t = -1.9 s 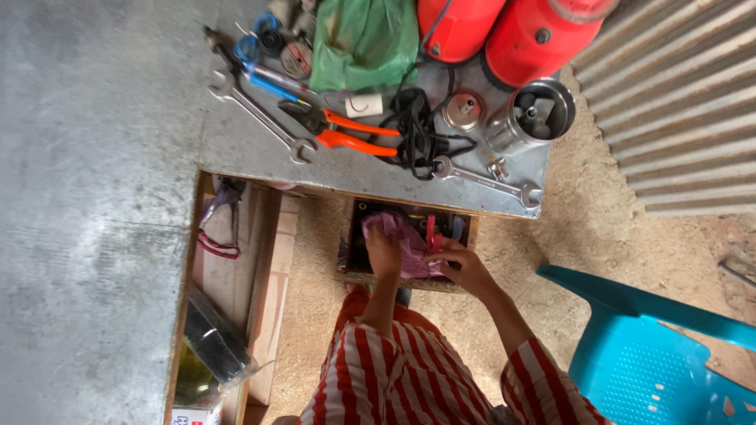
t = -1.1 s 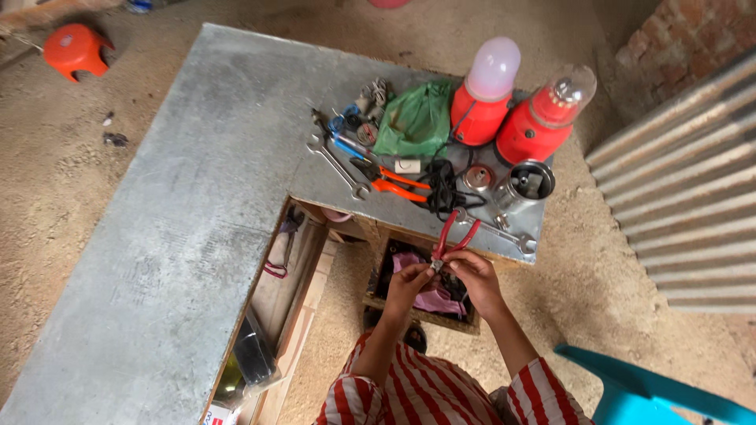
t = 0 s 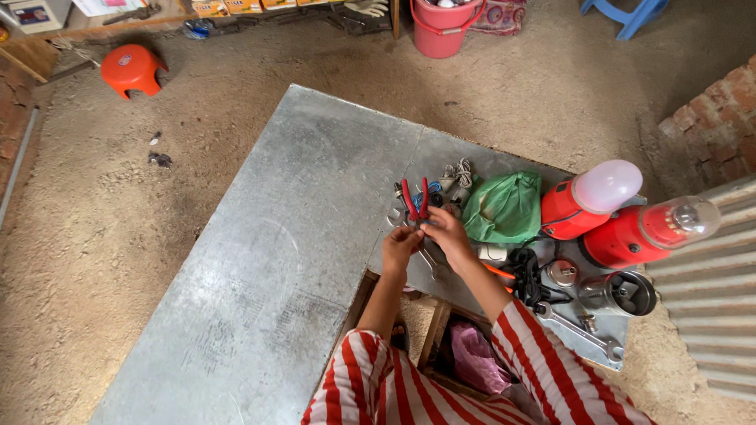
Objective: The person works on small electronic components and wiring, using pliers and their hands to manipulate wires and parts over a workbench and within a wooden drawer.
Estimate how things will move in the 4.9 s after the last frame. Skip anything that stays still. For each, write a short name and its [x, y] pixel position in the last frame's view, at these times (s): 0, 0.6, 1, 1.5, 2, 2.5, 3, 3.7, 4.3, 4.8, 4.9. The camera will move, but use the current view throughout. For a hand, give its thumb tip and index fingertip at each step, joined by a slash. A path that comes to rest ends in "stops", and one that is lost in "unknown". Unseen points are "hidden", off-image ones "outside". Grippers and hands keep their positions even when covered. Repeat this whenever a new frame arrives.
red-handled pliers: [417, 211] [413, 178] stops
pink plastic bag: [477, 359] [477, 359] [477, 359] [477, 359] [477, 359] [477, 359] [467, 335] [499, 345] [499, 342] [479, 327] [479, 327]
left hand: [420, 232]/[418, 232] [416, 203]/[409, 191] [416, 202]/[414, 191] [418, 200]/[415, 185] [446, 257]/[446, 232] [488, 356]/[492, 341] [471, 349]/[459, 336] [483, 370]/[476, 357] [478, 373]/[475, 365] [473, 361]/[467, 352] [470, 355]/[464, 349]
right hand: [425, 227]/[427, 209] [414, 187]/[420, 173] [415, 187]/[417, 176] [420, 191]/[419, 181] [452, 243]/[448, 230] [504, 343]/[492, 333] [481, 368]/[479, 331] [515, 328]/[520, 322] [497, 343]/[494, 348] [502, 376]/[495, 361] [501, 378]/[493, 359]

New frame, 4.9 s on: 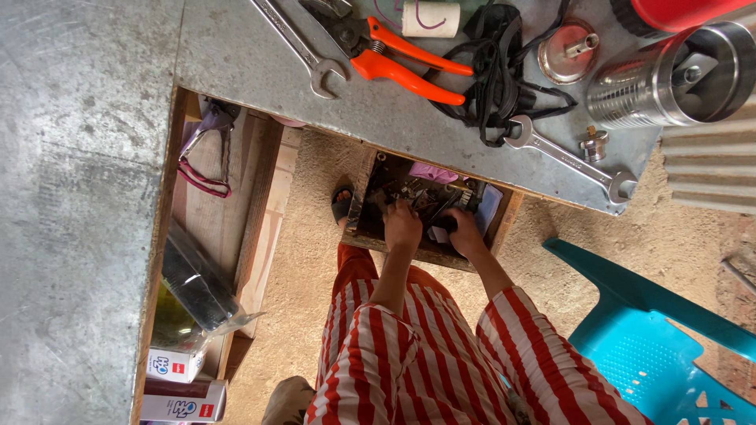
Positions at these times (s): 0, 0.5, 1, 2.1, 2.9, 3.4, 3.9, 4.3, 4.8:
small black round part: hidden hidden hidden [357, 85] outside hidden hidden hidden hidden
left hand: [413, 214]/[406, 207] [402, 207]/[396, 193] [401, 216]/[402, 203] [364, 117]/[341, 59] outside [389, 211]/[401, 191] [407, 230]/[414, 221] [434, 221]/[440, 206] [432, 208]/[450, 190]
right hand: [453, 234]/[443, 213] [445, 235]/[435, 205] [431, 232]/[443, 216] [392, 78]/[372, 74] outside [420, 204]/[411, 192] [422, 233]/[423, 223] [448, 223]/[456, 210] [437, 217]/[455, 198]

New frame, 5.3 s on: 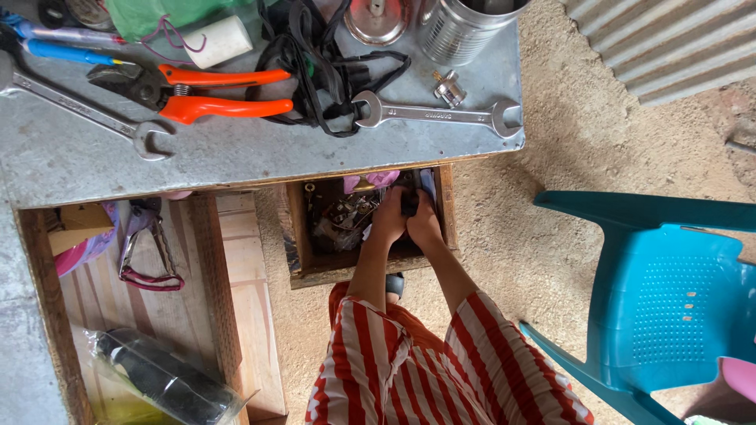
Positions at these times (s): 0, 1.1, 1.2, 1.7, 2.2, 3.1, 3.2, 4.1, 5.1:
dark metal valve fitting: hidden [408, 254] [406, 254] [245, 223] [23, 99] outside outside stops
left hand: [408, 213]/[405, 191] [407, 259]/[400, 231] [403, 269]/[399, 238] [211, 240]/[205, 214] [15, 117]/[1, 96] outside outside outside [356, 268]/[364, 246]
right hand: [414, 218]/[419, 187] [419, 263]/[421, 230] [418, 273]/[421, 237] [256, 247]/[254, 193] outside outside outside outside [393, 252]/[384, 238]

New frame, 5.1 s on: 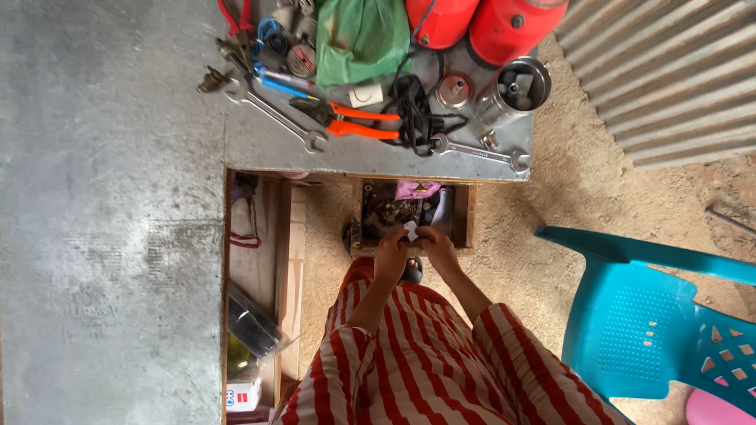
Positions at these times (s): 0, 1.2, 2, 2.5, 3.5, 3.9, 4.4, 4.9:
left hand: [401, 243]/[407, 231] [409, 234]/[413, 224] [420, 239]/[419, 224] [423, 241]/[420, 229] [430, 241]/[426, 232] [424, 232]/[421, 220] [429, 229]/[427, 220] [436, 216]/[417, 202]
right hand: [423, 238]/[418, 229] [414, 230]/[417, 210] [434, 234]/[431, 221] [432, 232]/[428, 223] [426, 226]/[425, 214] [424, 228]/[425, 216] [436, 231]/[436, 220] [457, 225]/[450, 215]

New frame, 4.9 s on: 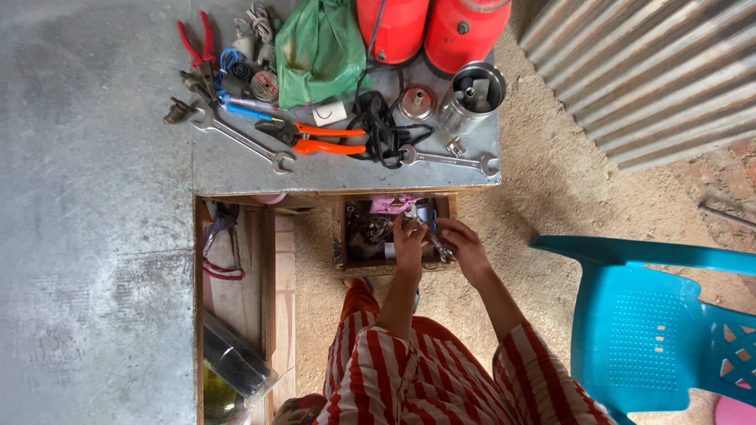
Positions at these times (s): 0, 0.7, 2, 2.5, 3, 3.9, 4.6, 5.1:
small steel wrench: [432, 237] [439, 224] [249, 159] [238, 156] [230, 156] [239, 165] stops
left hand: [424, 226]/[404, 214] [442, 217]/[418, 196] [256, 181]/[240, 169] [250, 177]/[242, 160] [247, 173]/[238, 159] [352, 246]/[353, 237] [391, 242]/[382, 232] [383, 234]/[366, 233]
right hand: [445, 232]/[437, 223] [454, 237]/[447, 224] [276, 170]/[272, 159] [264, 169]/[260, 156] [251, 170]/[242, 155] [382, 244]/[374, 242] [398, 230]/[389, 225] [381, 232]/[367, 220]

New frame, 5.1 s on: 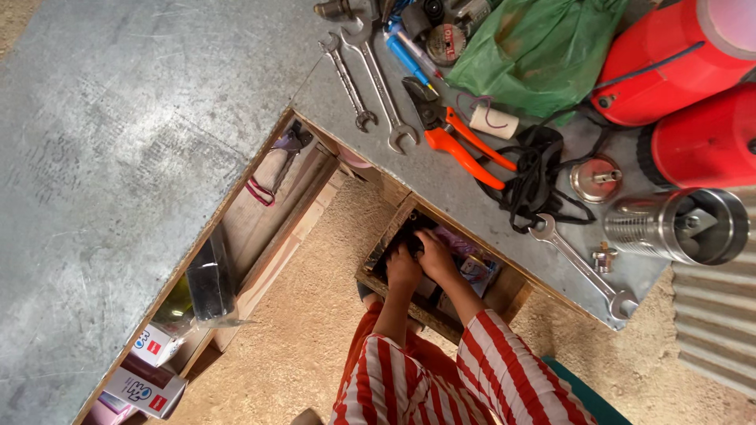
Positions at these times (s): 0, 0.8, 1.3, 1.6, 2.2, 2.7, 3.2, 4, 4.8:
small dark metal piece: hidden hidden hidden [423, 260] [446, 290] [479, 332] [457, 213] [401, 101] [399, 110]
left hand: [418, 255]/[402, 240] [422, 271]/[406, 251] [416, 271]/[411, 253] [417, 266]/[411, 253] [431, 280]/[422, 269] [482, 340]/[484, 341] [447, 246]/[443, 236] [399, 117]/[393, 112] [399, 158]/[399, 143]
right hand: [421, 252]/[416, 231] [418, 256]/[413, 248] [428, 263]/[418, 248] [421, 269]/[421, 254] [471, 286]/[474, 265] [490, 317]/[483, 293] [454, 216]/[458, 191] [407, 110]/[401, 86] [418, 148]/[403, 134]

